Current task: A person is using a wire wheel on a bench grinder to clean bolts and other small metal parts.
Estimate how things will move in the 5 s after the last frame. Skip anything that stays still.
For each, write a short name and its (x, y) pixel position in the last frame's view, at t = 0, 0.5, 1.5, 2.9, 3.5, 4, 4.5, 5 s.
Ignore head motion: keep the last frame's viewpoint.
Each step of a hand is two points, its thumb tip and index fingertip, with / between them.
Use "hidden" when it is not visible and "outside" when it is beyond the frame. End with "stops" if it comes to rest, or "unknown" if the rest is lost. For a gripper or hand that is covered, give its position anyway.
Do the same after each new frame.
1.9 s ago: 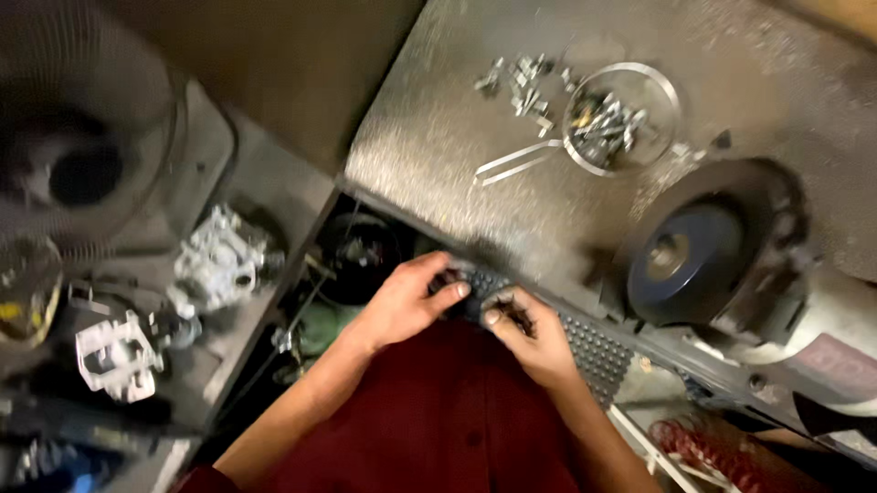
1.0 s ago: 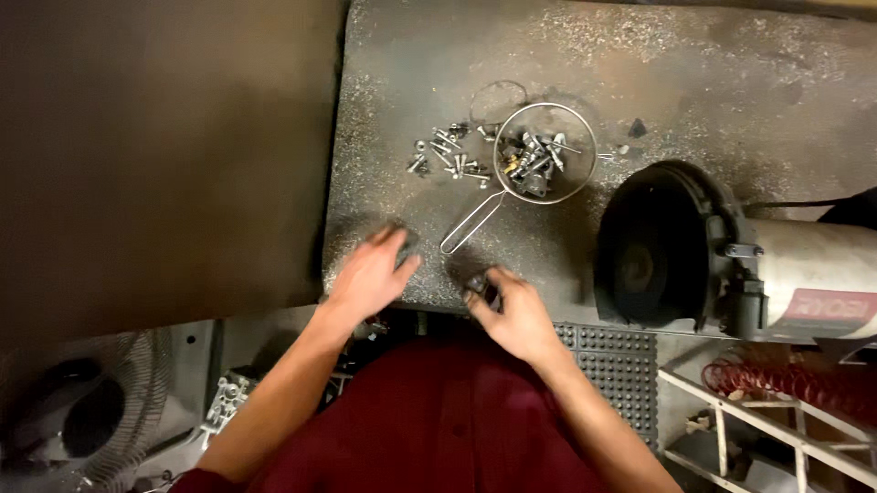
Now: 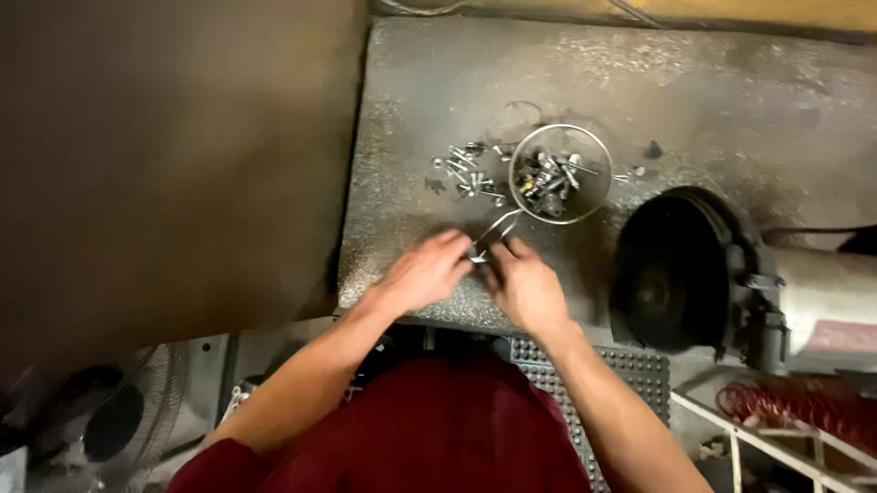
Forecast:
small silver bolt: (477, 259) (507, 274) (632, 358) (690, 391) (686, 385) (687, 386) (698, 396) (689, 390)
left hand: (465, 267)/(464, 255) (502, 273)/(492, 264) (609, 353)/(606, 338) (651, 363)/(646, 372) (650, 362)/(645, 373) (652, 363)/(645, 367) (661, 368)/(656, 377) (655, 365)/(650, 379)
right hand: (487, 278)/(493, 257) (510, 286)/(525, 297) (617, 361)/(616, 357) (655, 381)/(651, 388) (664, 373)/(654, 394) (669, 377)/(669, 379) (675, 385)/(672, 392) (673, 378)/(663, 398)

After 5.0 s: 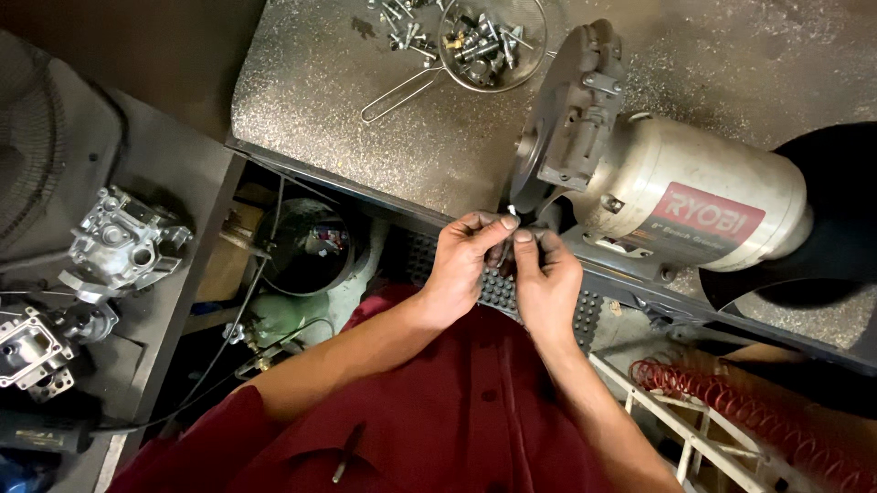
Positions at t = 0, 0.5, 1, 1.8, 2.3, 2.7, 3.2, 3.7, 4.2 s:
left hand: (513, 220)/(505, 236) (518, 219)/(509, 232) (515, 224)/(512, 233) (503, 196)/(495, 213) stops
right hand: (523, 232)/(510, 253) (530, 228)/(513, 245) (526, 233)/(512, 247) (517, 222)/(508, 236) (521, 221)/(513, 231) (529, 215)/(516, 226) (530, 216)/(519, 231) stops

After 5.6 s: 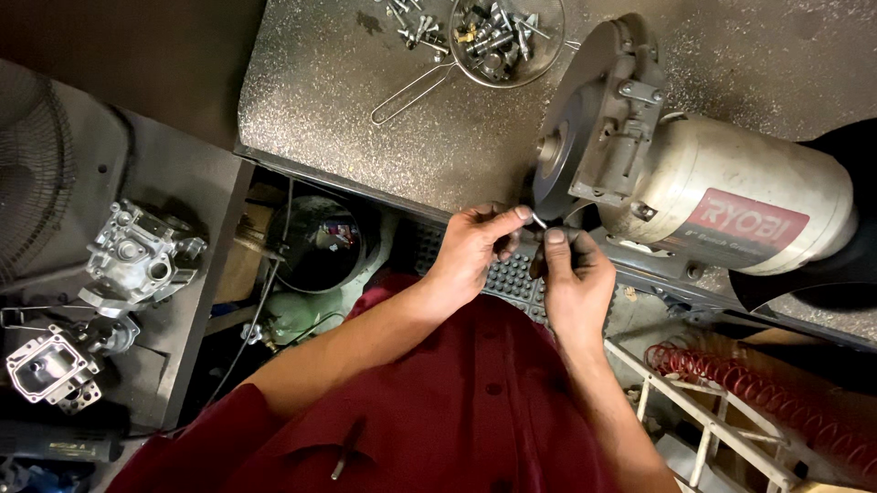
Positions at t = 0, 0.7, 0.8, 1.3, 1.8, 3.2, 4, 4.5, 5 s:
small silver bolt: (539, 220) (541, 221) (541, 220) (537, 218) (536, 216) (538, 219) (538, 238) (528, 236) (533, 219)
left hand: (532, 209)/(516, 227) (533, 210)/(517, 226) (532, 209)/(516, 225) (527, 206)/(512, 221) (527, 205)/(513, 220) (524, 206)/(516, 220) (523, 257)/(522, 246) (524, 239)/(524, 229) (526, 227)/(525, 223)
right hand: (553, 229)/(535, 245) (569, 222)/(542, 240) (567, 225)/(540, 241) (556, 226)/(536, 238) (558, 225)/(541, 238) (548, 228)/(544, 240) (547, 238)/(545, 245) (533, 245)/(532, 242) (531, 235)/(526, 245)

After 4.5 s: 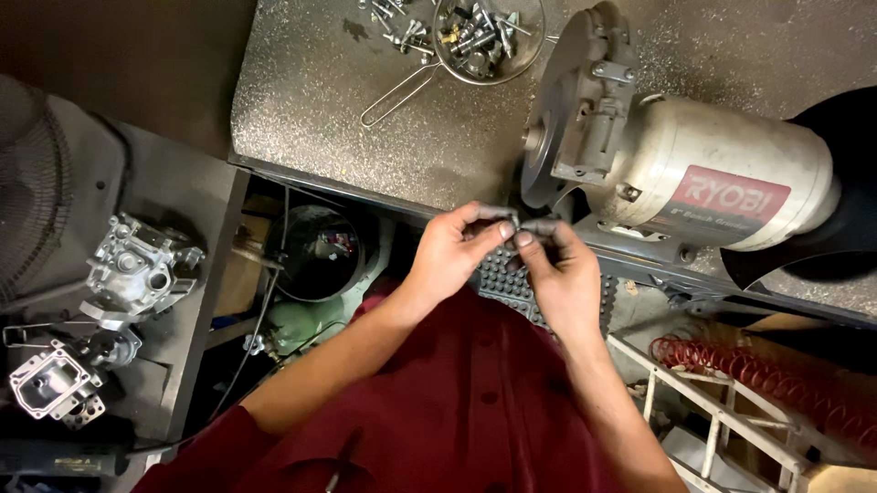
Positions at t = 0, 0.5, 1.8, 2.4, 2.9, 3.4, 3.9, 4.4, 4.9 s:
small silver bolt: (517, 223) (521, 207) (525, 205) (524, 203) (523, 208) (521, 200) stops
left hand: (513, 226)/(513, 216) (515, 215)/(514, 212) (527, 208)/(522, 207) (521, 207)/(518, 208) (530, 213)/(527, 215) (519, 201)/(514, 204) (522, 201)/(519, 201) (527, 202)/(523, 204) (515, 197)/(514, 206)

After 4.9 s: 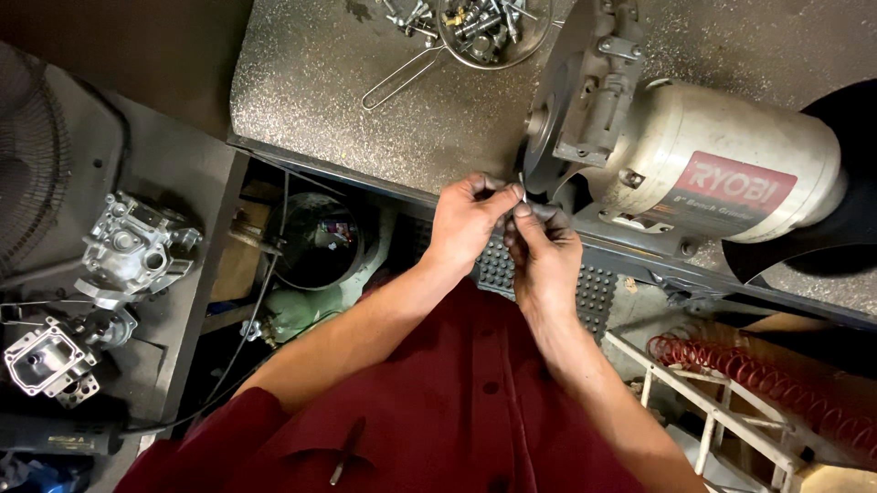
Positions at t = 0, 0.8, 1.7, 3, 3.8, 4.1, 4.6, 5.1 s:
small silver bolt: (522, 188) (525, 205) (515, 208) (523, 194) stops
left hand: (514, 185)/(513, 195) (453, 218)/(451, 212) (509, 202)/(487, 162) (518, 201)/(518, 201) (521, 192)/(519, 192) (523, 196)/(521, 198) (528, 202)/(525, 203) (522, 196)/(518, 201)
right hand: (521, 204)/(524, 215) (523, 221)/(528, 225) (512, 221)/(521, 222) (527, 208)/(528, 224) stops

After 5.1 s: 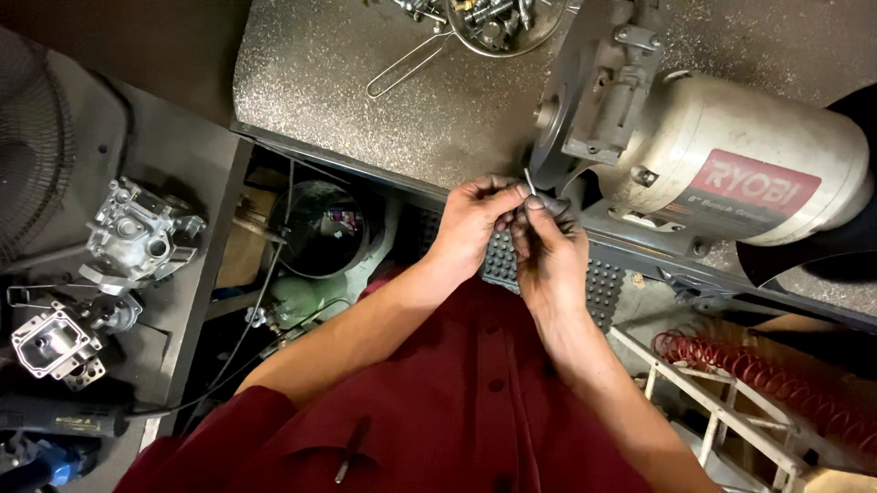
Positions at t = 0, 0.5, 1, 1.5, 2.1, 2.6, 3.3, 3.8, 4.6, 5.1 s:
right hand: (530, 201)/(532, 207) (535, 212)/(541, 216) (523, 218)/(534, 215) (520, 198)/(521, 207) (527, 197)/(533, 208) (530, 212)/(537, 222) (520, 194)/(532, 203) (522, 200)/(533, 209) (527, 213)/(529, 219) (525, 196)/(527, 207)

